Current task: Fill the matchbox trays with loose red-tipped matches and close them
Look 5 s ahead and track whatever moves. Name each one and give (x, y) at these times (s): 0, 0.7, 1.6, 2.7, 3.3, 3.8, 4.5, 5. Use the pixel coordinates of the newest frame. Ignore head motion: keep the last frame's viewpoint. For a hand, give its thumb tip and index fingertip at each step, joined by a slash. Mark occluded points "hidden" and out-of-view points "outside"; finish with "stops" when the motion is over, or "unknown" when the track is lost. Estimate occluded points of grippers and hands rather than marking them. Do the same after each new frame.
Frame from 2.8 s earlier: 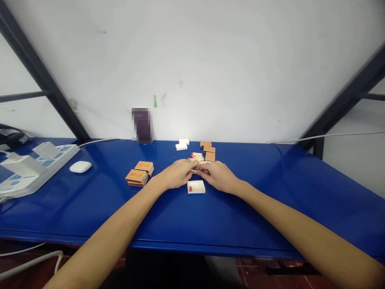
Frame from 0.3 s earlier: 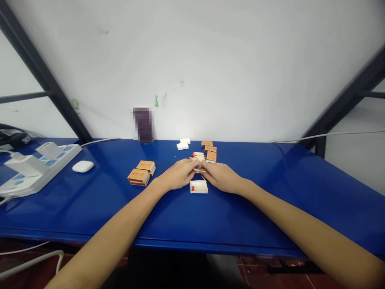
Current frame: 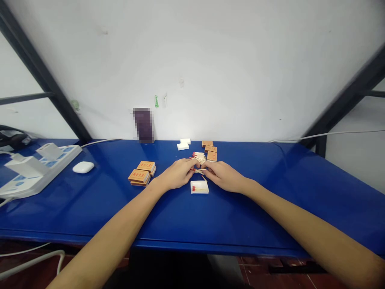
bunch of red-tipped matches: (199, 171) (201, 170) (198, 174) (196, 186) stops
left hand: (193, 171)/(199, 170) (197, 170)/(201, 176) (192, 160)/(191, 165) (190, 185)/(193, 179) (194, 179)/(194, 177) (197, 178)/(194, 178) (198, 172)/(197, 176) (192, 173)/(194, 176)
right hand: (204, 170)/(203, 173) (202, 172)/(198, 173) (203, 177)/(209, 184) (199, 186)/(204, 188) (200, 180)/(203, 184) (207, 176)/(212, 181) (209, 178)/(212, 181) (205, 179)/(213, 180)

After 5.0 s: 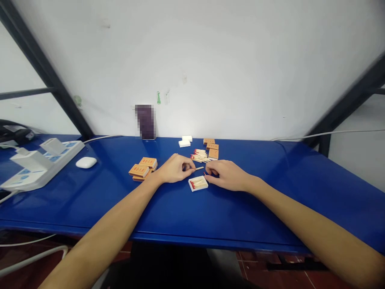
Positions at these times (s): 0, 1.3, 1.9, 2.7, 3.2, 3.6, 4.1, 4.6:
red-tipped match: (206, 174) (198, 179) hidden hidden hidden hidden hidden hidden
right hand: (206, 176)/(214, 177) (202, 179)/(204, 184) (203, 171)/(203, 173) (204, 170)/(205, 172) stops

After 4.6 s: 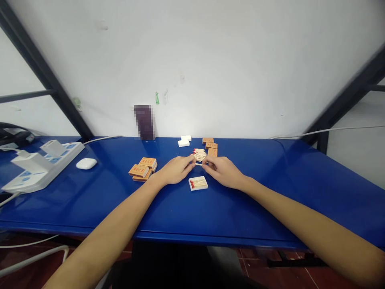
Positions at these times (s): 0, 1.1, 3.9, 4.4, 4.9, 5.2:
red-tipped match: (199, 165) (197, 181) hidden hidden hidden hidden
right hand: (203, 166)/(204, 169) (203, 181)/(204, 186) (206, 165)/(198, 162) stops

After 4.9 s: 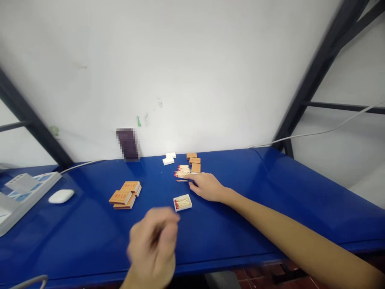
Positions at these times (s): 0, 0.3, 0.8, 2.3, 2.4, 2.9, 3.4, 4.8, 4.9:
left hand: (170, 231)/(173, 224) (177, 166)/(174, 176) (174, 181)/(179, 178) (175, 183)/(182, 180) (175, 183)/(182, 181) (174, 183)/(182, 181) (175, 184)/(181, 182) stops

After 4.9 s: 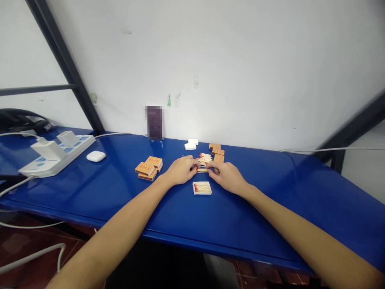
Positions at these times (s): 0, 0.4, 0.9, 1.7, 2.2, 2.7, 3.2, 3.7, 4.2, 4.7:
left hand: (196, 168)/(199, 170) (194, 169)/(197, 172) (191, 163)/(196, 165) (191, 165)/(196, 165) (192, 165)/(199, 160) (192, 165)/(198, 161) stops

